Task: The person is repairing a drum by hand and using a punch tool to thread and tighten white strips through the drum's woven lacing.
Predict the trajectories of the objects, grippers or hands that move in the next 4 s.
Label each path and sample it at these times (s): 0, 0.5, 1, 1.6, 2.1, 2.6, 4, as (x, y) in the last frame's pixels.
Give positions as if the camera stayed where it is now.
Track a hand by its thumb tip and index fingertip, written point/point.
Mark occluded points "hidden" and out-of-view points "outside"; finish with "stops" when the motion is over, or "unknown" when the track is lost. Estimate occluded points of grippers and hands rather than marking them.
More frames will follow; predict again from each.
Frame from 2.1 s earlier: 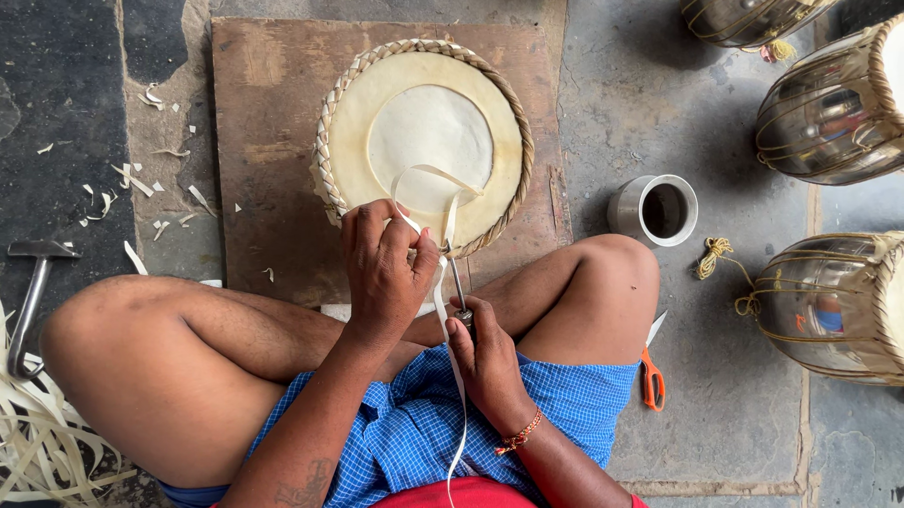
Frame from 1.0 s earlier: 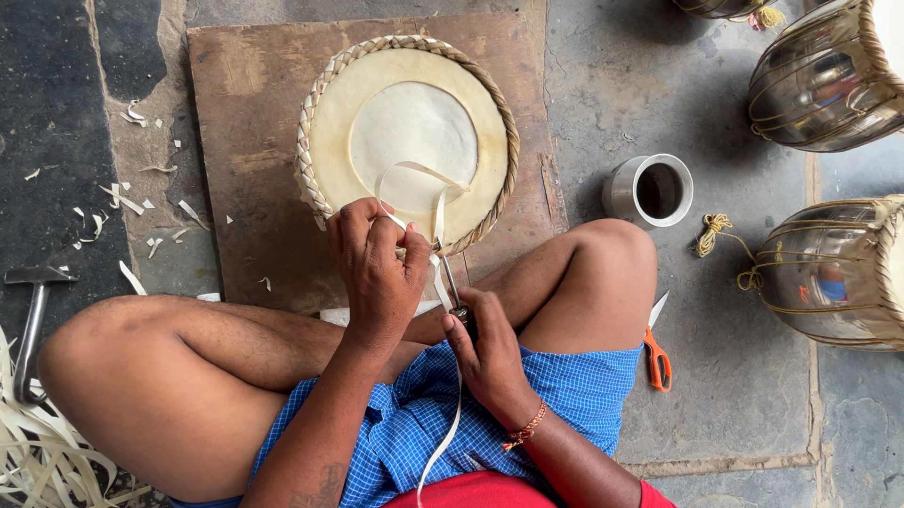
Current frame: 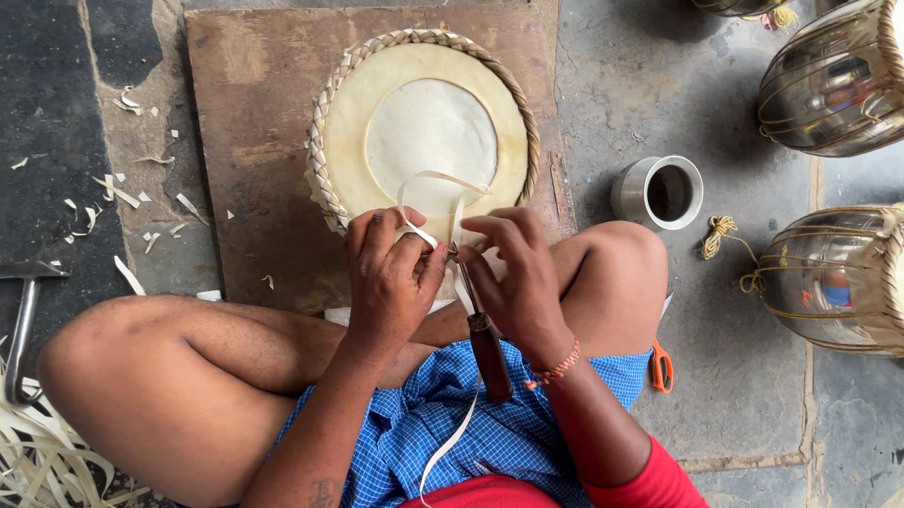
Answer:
wooden-handled punch tool: (483, 339) (482, 332) (481, 329) (485, 330) (481, 331) (479, 328) (478, 357)
left hand: (442, 248)/(429, 249) (438, 251)/(425, 254) (436, 254)/(422, 257) (438, 255)/(425, 259) (434, 253)/(422, 257) (440, 253)/(427, 260) (461, 262)/(447, 249)
right hand: (466, 254)/(467, 229) (466, 345)/(456, 319) (468, 340)/(454, 325) (473, 339)/(457, 328) (469, 339)/(453, 324) (461, 340)/(454, 315) (482, 271)/(496, 258)

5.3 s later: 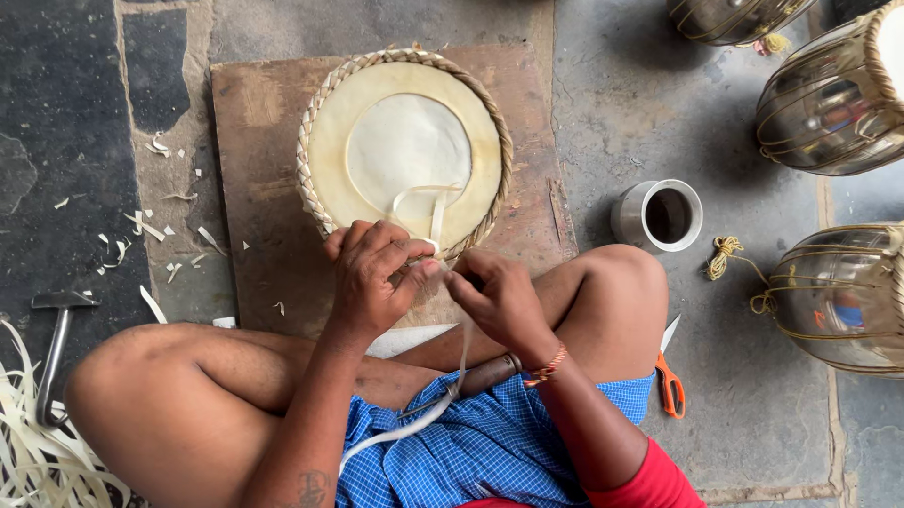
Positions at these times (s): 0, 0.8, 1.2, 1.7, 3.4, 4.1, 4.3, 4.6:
metal drum with hide head and woven rim: (405, 155) (420, 165) (420, 165) (423, 161) (410, 164) (399, 205) (389, 200) (387, 198)
wooden-handled punch tool: (473, 381) (473, 381) (473, 381) (473, 381) (473, 381) (459, 203) (433, 181) (420, 177)
white lacing strip: (439, 257) (450, 304) (470, 309) (501, 347) (499, 161) (363, 8) (264, 23) (330, 91)
left hand: (436, 263)/(429, 253) (432, 268)/(431, 264) (425, 276)/(428, 256) (428, 278)/(430, 266) (435, 208)/(416, 211) (387, 80)/(370, 113) (386, 103)/(374, 116) (399, 125)/(376, 118)
right hand: (447, 277)/(459, 282) (502, 333)/(503, 340) (468, 300)/(480, 330) (455, 294)/(455, 309) (498, 331)/(485, 312) (486, 256)/(492, 209) (472, 232)/(473, 184) (462, 222)/(463, 178)

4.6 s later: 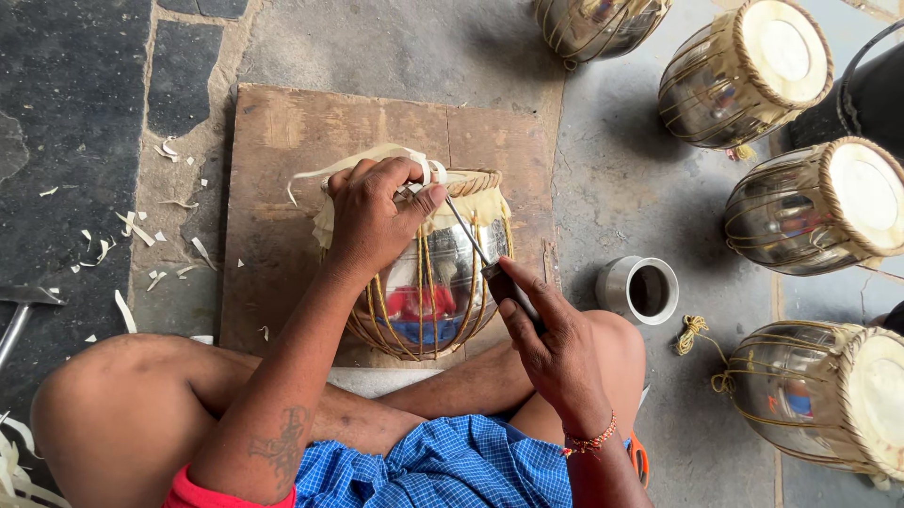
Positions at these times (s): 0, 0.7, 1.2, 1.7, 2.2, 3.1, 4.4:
metal drum with hide head and woven rim: (421, 262) (416, 255) (419, 253) (420, 254) (436, 251) (437, 254) (439, 261)
wooden-handled punch tool: (497, 278) (494, 260) (466, 265) (470, 272) (473, 301) (473, 355) (473, 355)
white lacing strip: (381, 151) (414, 152) (415, 146) (421, 154) (451, 164) (475, 291) (417, 213)
left hand: (445, 194)/(421, 182) (469, 223)/(424, 192) (467, 213)/(427, 189) (464, 209)/(437, 198) (456, 226)/(451, 225) (462, 251)/(468, 244) (477, 273)/(485, 256)
right hand: (503, 303)/(507, 258) (515, 277)/(506, 249) (485, 288)/(486, 255) (464, 293)/(481, 254) (452, 343)/(472, 289) (489, 324)/(473, 311) (482, 289)/(510, 229)

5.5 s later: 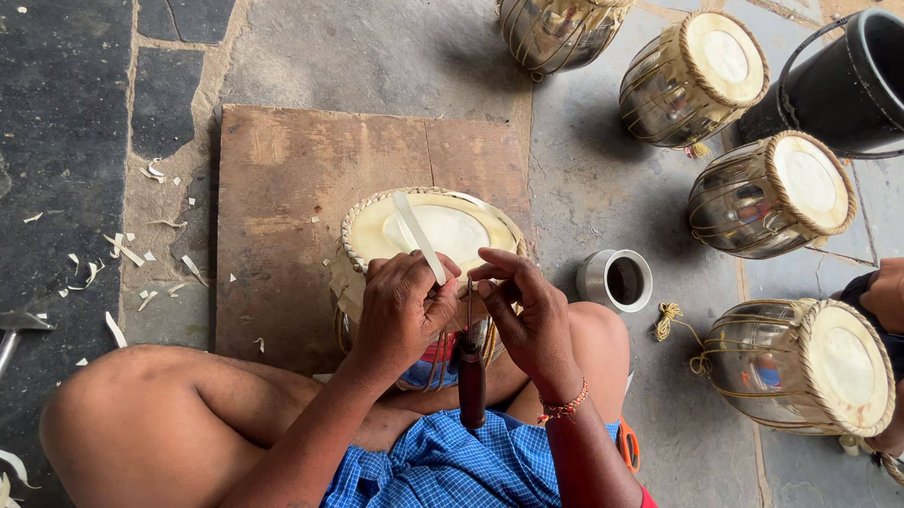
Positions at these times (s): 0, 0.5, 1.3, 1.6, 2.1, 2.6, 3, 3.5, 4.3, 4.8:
wooden-handled punch tool: (470, 370) (470, 370) (484, 333) (509, 319) (472, 395) (472, 395) (472, 395) (472, 395) (469, 399) (696, 384)
white lacing strip: (421, 240) (448, 229) (423, 211) (413, 180) (448, 172) (446, 195) (456, 308) (467, 333) (470, 317) (492, 346)
left hand: (456, 283)/(451, 273) (463, 283)/(453, 273) (453, 256)/(437, 240) (434, 227)/(421, 211) (449, 268)/(448, 249) (443, 264)/(446, 253) (445, 269)/(444, 264) (448, 277)/(441, 257) (470, 265)/(456, 248) (459, 254)/(447, 252)
right hand: (482, 286)/(485, 254) (475, 287)/(476, 279) (459, 329)/(483, 289) (470, 349)/(486, 302) (464, 385)/(458, 356) (455, 312)/(469, 306) (468, 414)/(480, 406) (455, 314)/(474, 314) (465, 401)/(477, 376) (691, 408)/(690, 386)

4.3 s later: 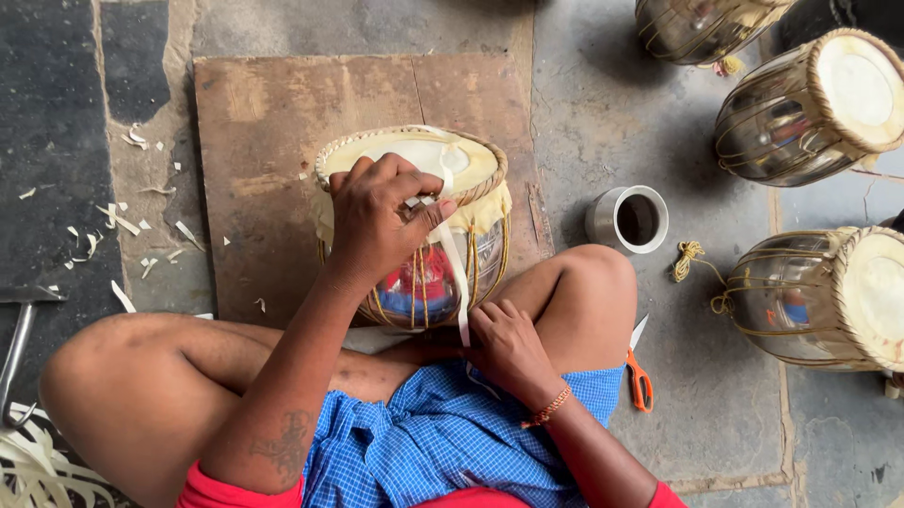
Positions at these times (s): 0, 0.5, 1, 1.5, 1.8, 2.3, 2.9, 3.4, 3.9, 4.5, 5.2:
metal drum with hide head and woven rim: (415, 226) (410, 231) (405, 221) (399, 218) (401, 217) (398, 218) (414, 213) (425, 212) (425, 200) (416, 212) (417, 214)
wooden-handled punch tool: (452, 343) (693, 316) (511, 281) (496, 262) (475, 266) (455, 258) (452, 318) stops
white lacing strip: (453, 261) (479, 290) (476, 278) (476, 278) (453, 263) (447, 288) (536, 134) (534, 293) (464, 252) (452, 213) (473, 205)
left hand: (451, 207)/(435, 190) (440, 197)/(428, 196) (454, 228)/(418, 188) (455, 226)/(412, 195) (451, 210)/(405, 189) (438, 194)/(405, 190) (443, 216)/(446, 205) (446, 230)/(459, 213) (447, 240)/(463, 222) (453, 242)/(436, 223) (464, 256)/(463, 230)
right hand: (460, 349)/(471, 324) (692, 343)/(692, 322) (498, 314)/(504, 266) (506, 301)/(496, 266) (461, 304)/(472, 250) (460, 282)/(451, 248) (474, 291)/(465, 291) (468, 255)/(453, 263) (468, 267)/(450, 275) (481, 235)/(478, 228) (472, 253)/(494, 203)

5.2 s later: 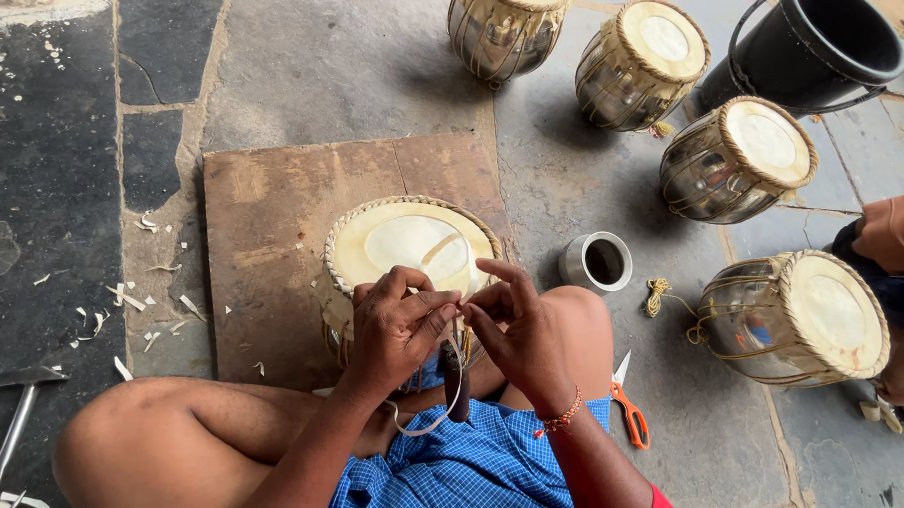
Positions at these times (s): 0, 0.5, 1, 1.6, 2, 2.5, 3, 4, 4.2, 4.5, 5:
metal drum with hide head and woven rim: (412, 282) (411, 282) (409, 284) (408, 284) (404, 283) (406, 281) (393, 274) (400, 273) (400, 277) (407, 282) (402, 270)
wooden-handled punch tool: (455, 374) (455, 374) (455, 374) (455, 374) (455, 374) (455, 374) (450, 312) (459, 413) stops
white lacing strip: (463, 268) (459, 273) (439, 273) (452, 275) (431, 278) (444, 281) (421, 272) (448, 316) (471, 346) (472, 360) (454, 336)
left hand: (459, 316)/(456, 292) (453, 310)/(448, 297) (441, 306)/(430, 299) (443, 305)/(429, 294) (449, 305)/(428, 304) (456, 317)/(446, 297) (412, 242)/(409, 229) (442, 309)/(452, 295) (438, 304)/(447, 300) (446, 315)/(438, 291) (445, 319)/(442, 300)
right hand: (467, 312)/(482, 264) (459, 319)/(472, 245) (476, 307)/(485, 263) (469, 310)/(461, 294) (474, 305)/(473, 299) (464, 345)/(472, 336) (444, 369)/(439, 326) (469, 342)/(480, 340) (497, 403)/(509, 400) (480, 332)/(486, 323) (470, 335)/(483, 330)

